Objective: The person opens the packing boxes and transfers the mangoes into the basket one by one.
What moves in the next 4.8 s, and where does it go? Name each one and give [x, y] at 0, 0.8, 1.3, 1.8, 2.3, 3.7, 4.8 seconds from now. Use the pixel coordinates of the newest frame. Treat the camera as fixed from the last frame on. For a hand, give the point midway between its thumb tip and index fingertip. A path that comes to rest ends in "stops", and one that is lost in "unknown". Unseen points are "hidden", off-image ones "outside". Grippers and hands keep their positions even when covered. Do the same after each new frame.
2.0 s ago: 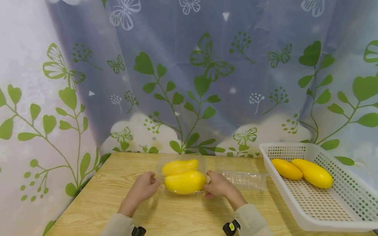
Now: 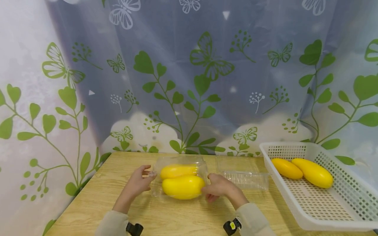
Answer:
left hand: [156, 167] [158, 174] [155, 176] stops
right hand: [205, 180] [204, 173] [200, 170] [198, 164] [198, 155] [199, 151] [201, 165]

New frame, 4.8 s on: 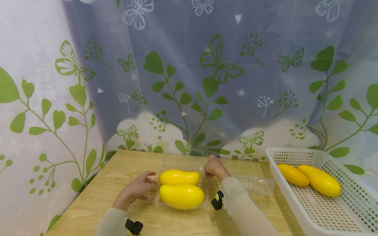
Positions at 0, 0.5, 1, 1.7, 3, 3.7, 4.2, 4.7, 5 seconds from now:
right hand: [206, 167] [207, 165] [207, 168] [205, 172] [202, 178] [203, 179] [203, 178] [198, 175] [192, 181]

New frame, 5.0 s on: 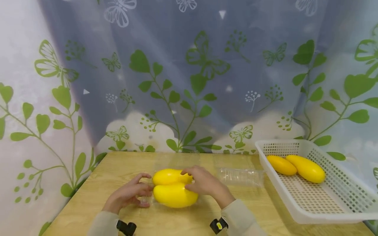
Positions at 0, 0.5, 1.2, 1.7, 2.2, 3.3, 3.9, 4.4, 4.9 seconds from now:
large yellow mango: [175, 195] [175, 195] [175, 195] [176, 195] [176, 195] [174, 194] [176, 189] [178, 186] [181, 183]
right hand: [184, 178] [180, 183] [179, 185] [179, 186] [179, 187] [178, 186] [180, 181] [182, 179] [185, 176]

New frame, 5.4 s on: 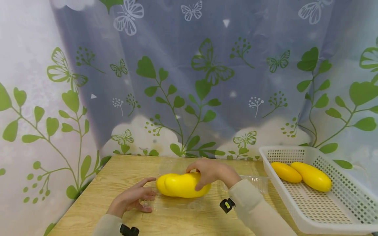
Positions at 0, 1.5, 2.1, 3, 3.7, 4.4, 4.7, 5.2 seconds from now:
large yellow mango: [187, 186] [194, 183] [194, 183] [204, 179] [211, 178] [219, 174] [222, 173] [225, 172]
right hand: [191, 178] [197, 176] [198, 176] [207, 173] [213, 171] [221, 167] [222, 166] [223, 165]

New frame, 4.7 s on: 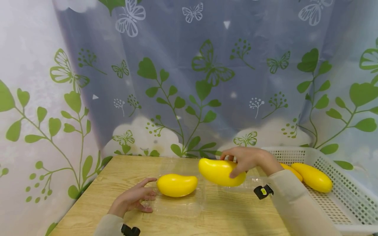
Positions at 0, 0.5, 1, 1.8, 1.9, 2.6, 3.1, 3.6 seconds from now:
large yellow mango: [222, 173] [226, 172] [234, 171] [251, 168] [253, 168] [270, 166] [279, 167] [290, 168]
right hand: [223, 166] [223, 165] [230, 164] [247, 161] [249, 160] [265, 158] [273, 159] [283, 159]

